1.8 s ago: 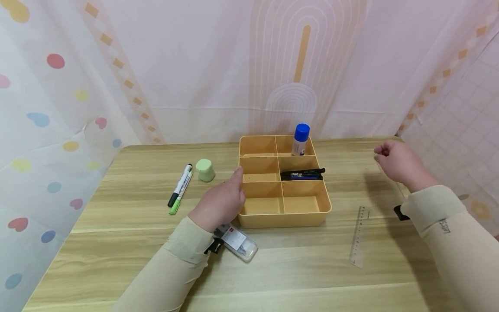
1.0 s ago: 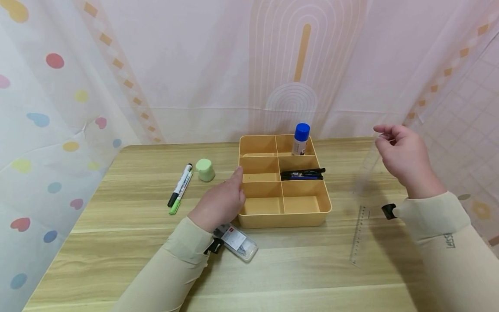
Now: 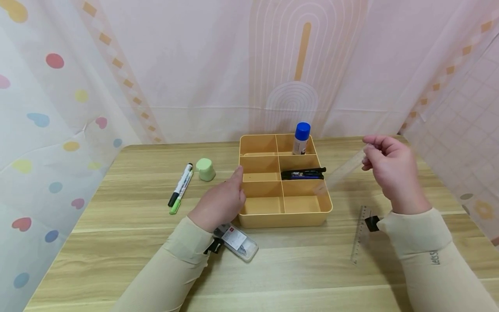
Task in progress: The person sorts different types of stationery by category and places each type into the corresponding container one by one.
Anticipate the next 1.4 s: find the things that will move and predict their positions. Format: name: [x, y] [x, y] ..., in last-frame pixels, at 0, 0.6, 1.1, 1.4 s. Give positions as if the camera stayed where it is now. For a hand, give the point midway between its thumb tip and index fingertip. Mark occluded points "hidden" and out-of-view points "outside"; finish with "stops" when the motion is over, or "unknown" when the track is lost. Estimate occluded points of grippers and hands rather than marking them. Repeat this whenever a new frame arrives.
clear plastic ruler: [343, 172] [331, 176] [325, 180] [321, 183]
right hand: [351, 144] [342, 152] [333, 158] [329, 162]

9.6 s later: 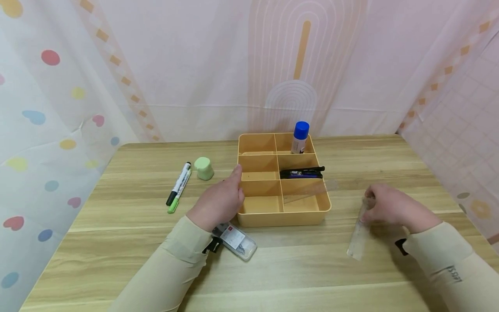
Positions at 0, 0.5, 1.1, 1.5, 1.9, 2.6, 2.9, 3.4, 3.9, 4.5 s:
clear ruler with black markings: [361, 228] [361, 215] [361, 209] [364, 206] [365, 201] [359, 188] [351, 182] [341, 182] [327, 184] [317, 188]
right hand: [351, 208] [358, 190] [361, 182] [365, 178] [367, 174] [367, 162] [363, 158] [354, 160] [339, 167] [332, 173]

